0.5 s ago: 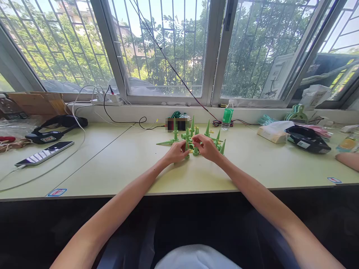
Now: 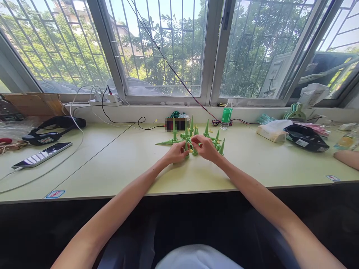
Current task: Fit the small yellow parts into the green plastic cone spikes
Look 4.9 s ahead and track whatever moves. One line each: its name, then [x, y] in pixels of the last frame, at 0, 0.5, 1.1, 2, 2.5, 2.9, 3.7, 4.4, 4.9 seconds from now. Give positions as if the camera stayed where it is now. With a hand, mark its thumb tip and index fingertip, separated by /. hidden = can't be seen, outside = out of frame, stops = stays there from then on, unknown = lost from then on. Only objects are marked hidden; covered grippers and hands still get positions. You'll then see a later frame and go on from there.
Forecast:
left hand: [189, 152]/[189, 150] [189, 139]/[188, 143] [188, 138]/[189, 139] [186, 136]/[186, 140] [187, 136]/[186, 141] [188, 137]/[186, 142] [188, 139]/[183, 145] [190, 139]/[183, 145] [187, 137]/[185, 142]
right hand: [192, 143]/[191, 143] [193, 143]/[191, 143] [192, 144]/[190, 143] [193, 144]/[191, 143] [190, 145]/[189, 142] [190, 146]/[188, 142] [189, 146]/[188, 146] [190, 145]/[188, 146] [188, 150]/[189, 148]

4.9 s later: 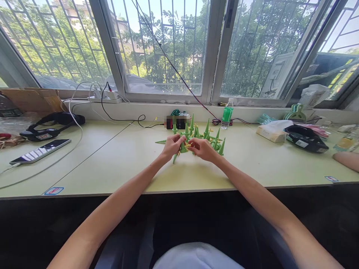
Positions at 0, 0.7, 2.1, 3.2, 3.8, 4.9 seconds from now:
left hand: [187, 136]/[185, 141] [188, 137]/[183, 144] [189, 138]/[182, 145] [190, 139]/[186, 144] [190, 138]/[189, 141] [192, 141]/[188, 141]
right hand: [187, 149]/[188, 147] [188, 146]/[194, 153] [188, 149]/[190, 151] [190, 148]/[193, 153] stops

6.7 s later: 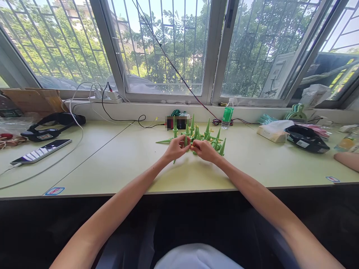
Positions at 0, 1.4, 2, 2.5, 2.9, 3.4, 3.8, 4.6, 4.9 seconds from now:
right hand: [192, 148]/[195, 151] [192, 142]/[195, 147] stops

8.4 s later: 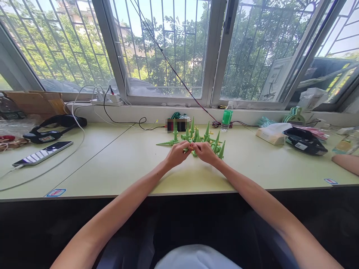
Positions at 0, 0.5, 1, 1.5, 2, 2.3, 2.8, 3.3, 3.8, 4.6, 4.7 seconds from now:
green plastic cone spike: [186, 149] [186, 150] [187, 149] [187, 149] [186, 150] [186, 150] [186, 148] [188, 148] [187, 146] [170, 140] [170, 140]
left hand: [193, 148]/[190, 151] [192, 148]/[189, 151] [194, 150]/[190, 150] [194, 150]/[190, 152] [193, 149]/[189, 153] [193, 149]/[190, 153] [194, 147]/[191, 150] [194, 149]/[193, 149] [191, 146]/[191, 147] [175, 144]/[172, 143] [175, 145]/[172, 143]
right hand: [191, 143]/[198, 152] [192, 143]/[200, 151] [193, 142]/[201, 150] [192, 141]/[199, 153] [192, 141]/[199, 154] [192, 141]/[199, 154] [193, 140]/[198, 153] [193, 141]/[199, 152] [193, 140]/[197, 153] [182, 159]/[188, 165] [182, 161]/[189, 166]

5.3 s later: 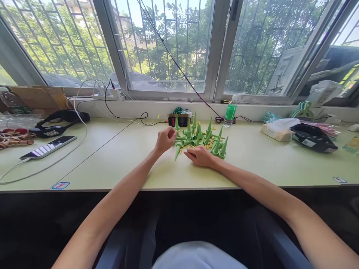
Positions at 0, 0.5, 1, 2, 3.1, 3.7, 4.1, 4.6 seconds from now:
green plastic cone spike: [178, 151] [178, 151] [178, 151] [179, 153] [178, 152] [177, 150] [182, 147] [185, 146]
left hand: [177, 133]/[175, 135] [183, 144]/[179, 148] [183, 142]/[178, 145] [182, 143]/[179, 145] [181, 140]/[181, 145] [186, 138]/[180, 141] [185, 133]/[182, 138] [187, 133]/[184, 138]
right hand: [185, 153]/[191, 159] [188, 150]/[187, 146] [187, 153]/[185, 144] [185, 152]/[183, 147] [187, 153]/[183, 146] [186, 153]/[185, 152] [188, 153]/[186, 150] [187, 153]/[187, 152]

